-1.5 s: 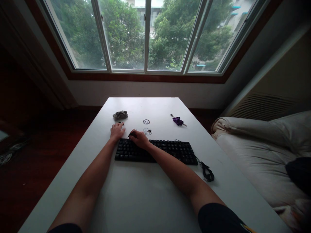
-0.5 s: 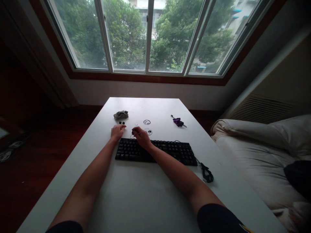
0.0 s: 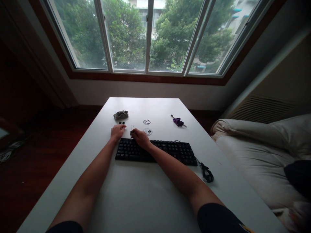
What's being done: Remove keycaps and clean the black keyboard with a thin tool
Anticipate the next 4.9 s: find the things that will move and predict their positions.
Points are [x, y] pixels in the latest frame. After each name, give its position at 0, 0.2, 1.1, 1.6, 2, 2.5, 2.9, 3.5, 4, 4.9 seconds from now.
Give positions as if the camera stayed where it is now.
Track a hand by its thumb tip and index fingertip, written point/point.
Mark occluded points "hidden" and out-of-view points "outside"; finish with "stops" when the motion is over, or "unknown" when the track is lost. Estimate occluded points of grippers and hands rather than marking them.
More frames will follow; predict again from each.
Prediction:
black keycap: hidden hidden hidden hidden hidden [132, 131] [131, 131] [130, 131] [126, 126] [126, 129]
left hand: [124, 128]/[126, 127] [124, 128]/[126, 127] [126, 128]/[127, 127] [132, 136]/[134, 137] [133, 135]/[135, 135] [133, 131]/[134, 133] [131, 130]/[133, 130] [130, 129]/[133, 128] [128, 128]/[128, 123] [126, 131]/[128, 127]
right hand: [132, 134]/[131, 133] [131, 136]/[130, 136] [134, 132]/[134, 135] [137, 129]/[137, 133] [137, 128]/[137, 131] [137, 128]/[137, 131] [137, 128]/[137, 131] [134, 133]/[133, 133] stops

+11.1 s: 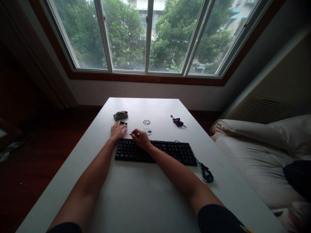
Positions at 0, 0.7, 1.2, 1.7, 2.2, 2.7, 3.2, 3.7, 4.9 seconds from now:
right hand: [132, 134]/[132, 135] [132, 134]/[132, 136] [133, 133]/[133, 132] [135, 130]/[136, 133] [135, 131]/[136, 133] [133, 132]/[134, 133] [132, 134]/[133, 135] [131, 135]/[132, 136] [138, 131]/[138, 132]

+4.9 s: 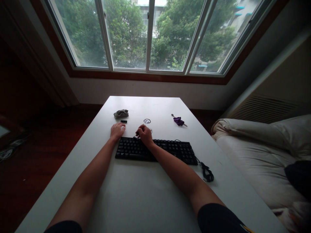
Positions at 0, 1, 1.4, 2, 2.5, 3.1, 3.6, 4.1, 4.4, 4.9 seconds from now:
black wire keycap puller: [137, 134] [138, 129] [138, 128] [138, 128] [138, 129] [138, 129] [137, 129] [136, 128] stops
black keycap: hidden [135, 132] [134, 132] [133, 131] [131, 129] [130, 130] [129, 131] [128, 130] [129, 130] [130, 128]
left hand: [125, 127]/[125, 126] [135, 132]/[137, 131] [135, 131]/[135, 133] [133, 129]/[133, 130] [132, 129]/[132, 127] [129, 130]/[132, 128] [129, 130]/[132, 130] [126, 129]/[128, 129] [127, 129]/[130, 129] [128, 128]/[130, 126]

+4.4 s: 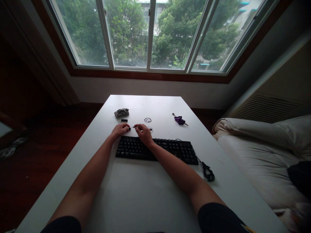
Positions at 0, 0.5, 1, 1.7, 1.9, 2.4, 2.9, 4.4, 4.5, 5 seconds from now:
black keycap: [129, 129] [131, 127] [131, 125] [130, 122] stops
left hand: [128, 128]/[130, 128] [129, 127]/[130, 125] stops

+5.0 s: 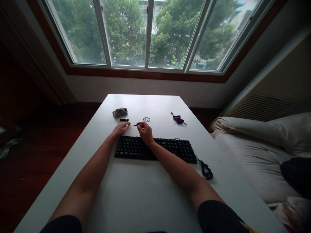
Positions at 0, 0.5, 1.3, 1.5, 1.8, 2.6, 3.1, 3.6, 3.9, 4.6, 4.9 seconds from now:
black wire keycap puller: [136, 125] [137, 129] [137, 132] [138, 134] [140, 134] [141, 133] [139, 133] [137, 133] [138, 133] [139, 132] [140, 129]
left hand: [127, 127]/[131, 124] [127, 127]/[131, 125] [127, 128]/[130, 126] [127, 128]/[130, 126] [127, 128]/[130, 126] [136, 137]/[137, 137] [133, 139]/[134, 138] [130, 138]/[132, 137] [130, 138]/[132, 137] [134, 138]/[136, 136] [134, 135]/[136, 134]
right hand: [139, 125]/[137, 125] [137, 125]/[137, 127] [136, 131]/[136, 131] [138, 134]/[137, 134] [142, 133]/[141, 133] [142, 131]/[140, 131] [141, 129]/[139, 129] [140, 128]/[138, 130] [144, 129]/[142, 130] [145, 127]/[143, 128] [146, 125]/[143, 126]

